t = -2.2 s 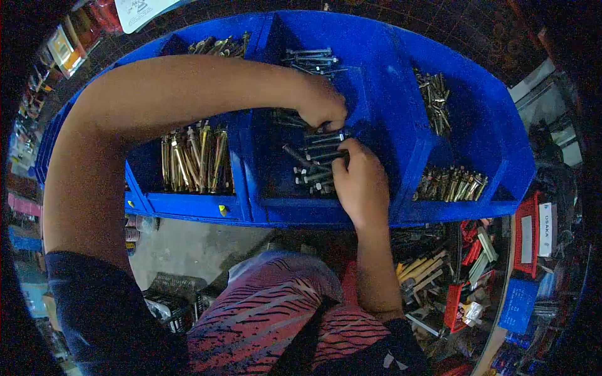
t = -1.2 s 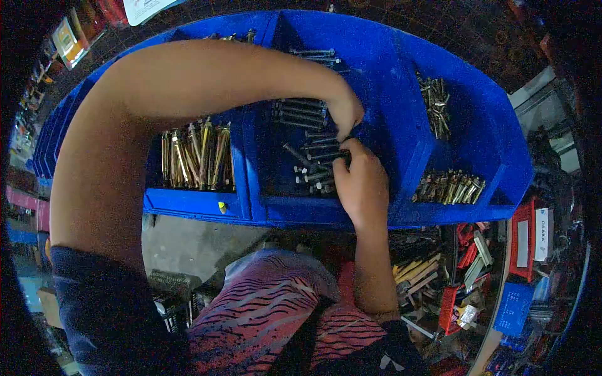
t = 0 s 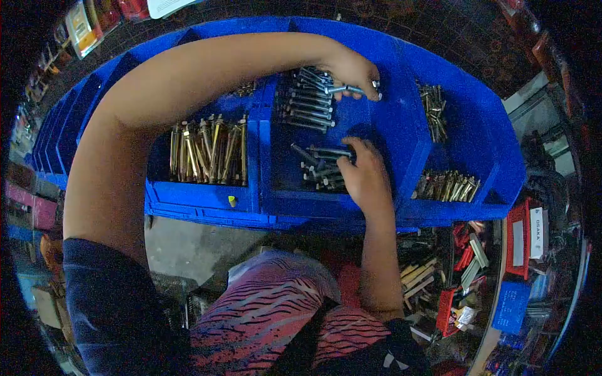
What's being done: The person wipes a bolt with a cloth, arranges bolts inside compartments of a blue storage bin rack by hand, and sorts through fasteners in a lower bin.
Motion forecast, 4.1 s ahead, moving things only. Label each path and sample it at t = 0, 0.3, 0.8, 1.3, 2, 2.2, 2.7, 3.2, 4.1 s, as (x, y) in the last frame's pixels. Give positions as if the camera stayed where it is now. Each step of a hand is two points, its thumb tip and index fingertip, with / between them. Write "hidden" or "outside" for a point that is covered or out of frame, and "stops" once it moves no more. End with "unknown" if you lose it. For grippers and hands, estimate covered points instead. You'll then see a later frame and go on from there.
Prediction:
bunch of silver hex bolts: (348, 89) (344, 78) (327, 87) (327, 88) (329, 84) (328, 82) hidden hidden hidden
left hand: (380, 104)/(364, 98) (365, 93)/(350, 85) (326, 93)/(324, 88) (312, 98)/(317, 95) (315, 91)/(327, 81) (333, 99)/(332, 90) (312, 103)/(320, 93) (315, 176)/(317, 167) (309, 169)/(314, 166)
right hand: (344, 156)/(349, 143) (329, 151)/(339, 139) (329, 150)/(338, 127) (331, 154)/(339, 132) (332, 155)/(339, 134) (331, 154)/(338, 134) (333, 156)/(339, 136) (339, 156)/(338, 145) (319, 101)/(317, 96)

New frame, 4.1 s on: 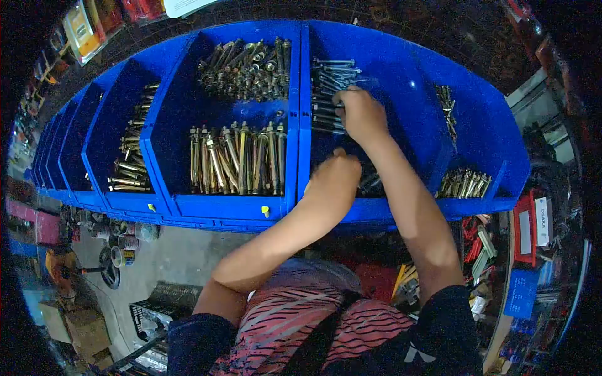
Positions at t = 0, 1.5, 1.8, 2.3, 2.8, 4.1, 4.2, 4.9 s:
silver hex bolt: hidden (363, 167) (366, 167) (368, 120) (347, 85) hidden hidden hidden
left hand: (341, 175)/(344, 171) (353, 134)/(351, 118) (361, 175)/(346, 161) (351, 121)/(353, 118) (322, 83)/(332, 84) (354, 185)/(354, 183) (350, 185)/(350, 183) (354, 181)/(354, 174)
right hand: (343, 106)/(341, 101) (411, 71)/(404, 65) (411, 71)/(405, 65) (413, 70)/(405, 65) (353, 114)/(353, 114) (343, 102)/(343, 96) (339, 99)/(339, 93) (383, 175)/(377, 164)

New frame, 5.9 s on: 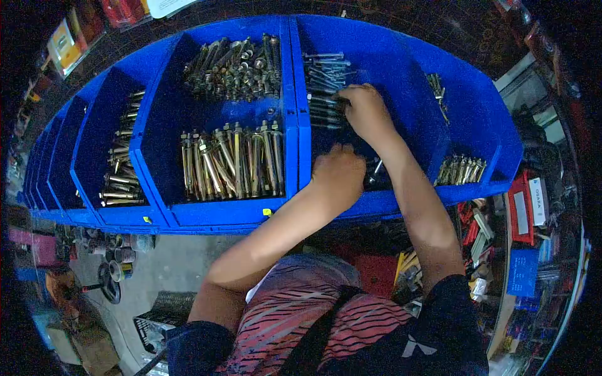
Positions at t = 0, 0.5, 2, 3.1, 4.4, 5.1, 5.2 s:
left hand: (350, 175)/(349, 170) (351, 175)/(348, 170) (334, 71)/(331, 65) (365, 134)/(367, 129) (324, 96)/(331, 81) (325, 111)/(325, 95) (325, 111)/(326, 95)
right hand: (348, 103)/(341, 96) (347, 107)/(337, 98) (358, 165)/(361, 150) (363, 174)/(365, 165) (360, 172)/(362, 159) stops

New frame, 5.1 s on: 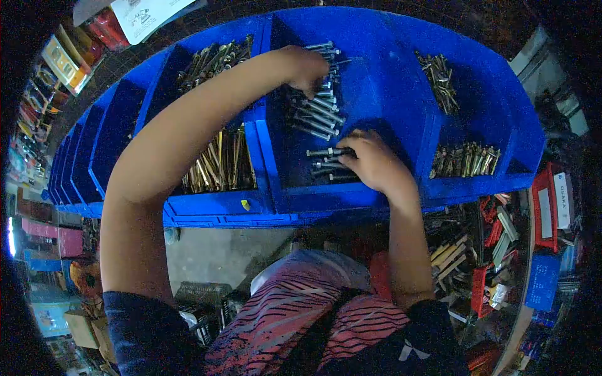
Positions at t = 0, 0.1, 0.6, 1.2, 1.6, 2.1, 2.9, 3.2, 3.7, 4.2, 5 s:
thick silver bolt with nut: (326, 152) (327, 152) (330, 152) (304, 123) (351, 93) (352, 92) (338, 110) (321, 138) (317, 130) (316, 129) (335, 85)
left hand: (306, 102)/(308, 86) (307, 102)/(309, 86) (317, 79)/(319, 68) (308, 84)/(305, 79) (314, 82)/(312, 76) (314, 77)/(311, 75) (299, 93)/(311, 80) (302, 90)/(316, 79) (295, 92)/(302, 81) (289, 68)/(296, 68) (285, 29)/(288, 23)
right hand: (343, 159)/(344, 147) (344, 159)/(345, 147) (344, 157)/(344, 149) (307, 129)/(312, 118) (333, 101)/(341, 106) (338, 92)/(339, 105) (331, 122)/(346, 127) (324, 144)/(322, 130) (319, 141)/(322, 127) (319, 141)/(320, 125) (330, 94)/(339, 87)

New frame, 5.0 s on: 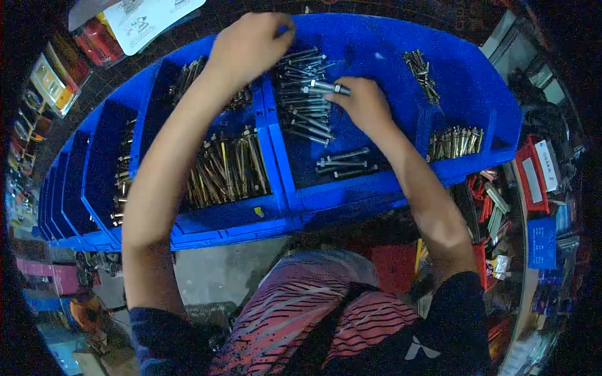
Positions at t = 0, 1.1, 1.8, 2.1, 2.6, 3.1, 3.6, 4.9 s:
thick silver bolt with nut: (330, 87) (302, 80) (306, 85) stops
left hand: (287, 37)/(288, 31) (316, 196)/(318, 181) (313, 195)/(314, 187) stops
right hand: (327, 96)/(334, 89) (303, 84)/(300, 72) (313, 128)/(317, 115) (311, 126)/(315, 117) (306, 71)/(302, 63) (304, 79)/(297, 73) (311, 120)/(310, 116) (312, 111)/(313, 112)

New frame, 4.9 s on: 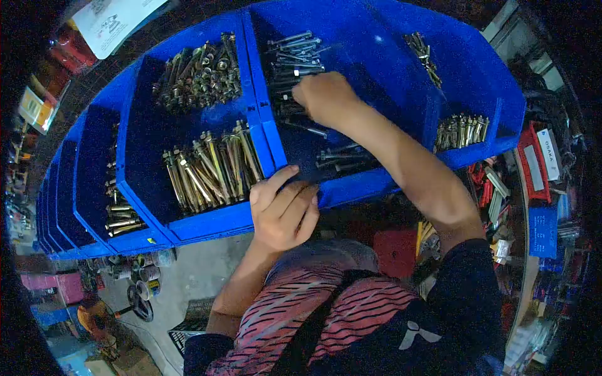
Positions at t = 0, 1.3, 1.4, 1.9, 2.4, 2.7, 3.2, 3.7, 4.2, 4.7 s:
steel hex bolt: hidden (347, 147) (345, 150) (321, 131) (302, 114) hidden hidden hidden hidden hidden
left hand: (312, 197)/(314, 189) (311, 197)/(313, 189) (311, 197)/(313, 189) (314, 197)/(314, 190) (315, 197)/(316, 185) (357, 148)/(362, 131) (346, 143)/(345, 142) (313, 129)/(314, 128) (334, 157)/(332, 151) (312, 111)/(318, 105)
right hand: (309, 101)/(310, 101) (341, 137)/(336, 123) (351, 155)/(340, 141) (335, 129)/(334, 126) (328, 113)/(334, 110) (395, 148)/(399, 153) (393, 160)/(398, 163) (391, 160)/(395, 164) (389, 160)/(394, 163) (363, 164)/(367, 159)

